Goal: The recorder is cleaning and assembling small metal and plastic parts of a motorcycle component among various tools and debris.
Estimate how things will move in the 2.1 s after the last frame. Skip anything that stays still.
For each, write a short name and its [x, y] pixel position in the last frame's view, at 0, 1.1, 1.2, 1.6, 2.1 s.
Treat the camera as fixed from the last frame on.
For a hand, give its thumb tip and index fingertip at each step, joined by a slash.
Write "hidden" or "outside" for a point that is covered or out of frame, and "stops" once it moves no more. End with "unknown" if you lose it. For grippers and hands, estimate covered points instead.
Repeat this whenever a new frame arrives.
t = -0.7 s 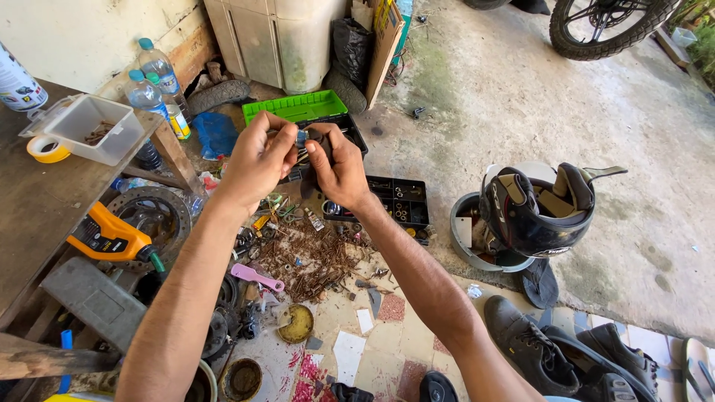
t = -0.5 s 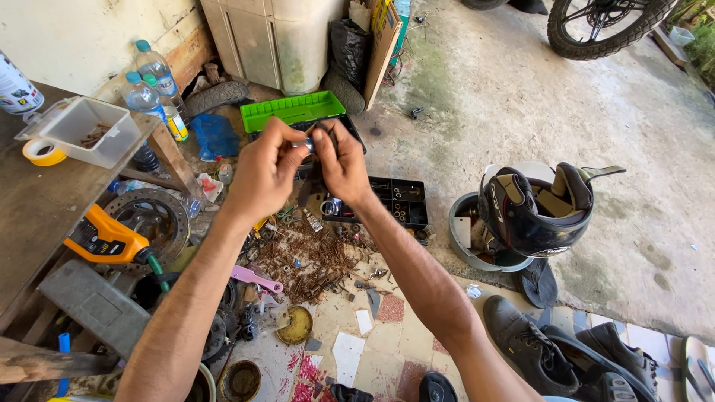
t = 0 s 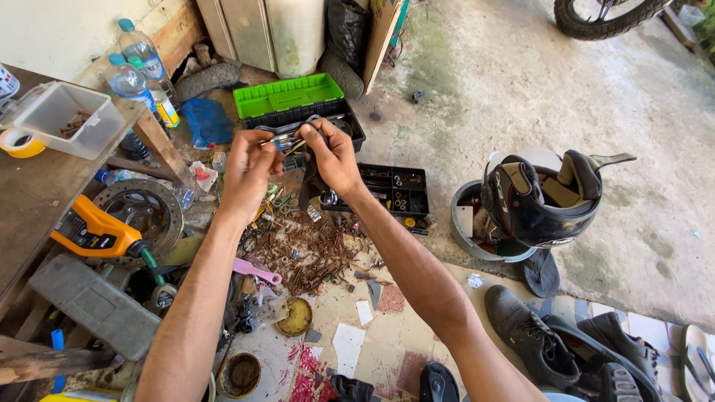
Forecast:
small metal and blue plastic motorcycle part: [281, 143] [234, 178] [239, 174] [285, 152] [350, 150]
dark cleaning rag: [312, 179] [288, 270] stops
left hand: [272, 144]/[272, 138] [220, 183]/[224, 180] [229, 177]/[232, 172] [284, 159]/[280, 151] [350, 156]/[348, 146]
right hand: [308, 128]/[301, 139] [247, 160]/[241, 191] [249, 153]/[249, 182] [290, 142]/[297, 157] [358, 153]/[360, 146]

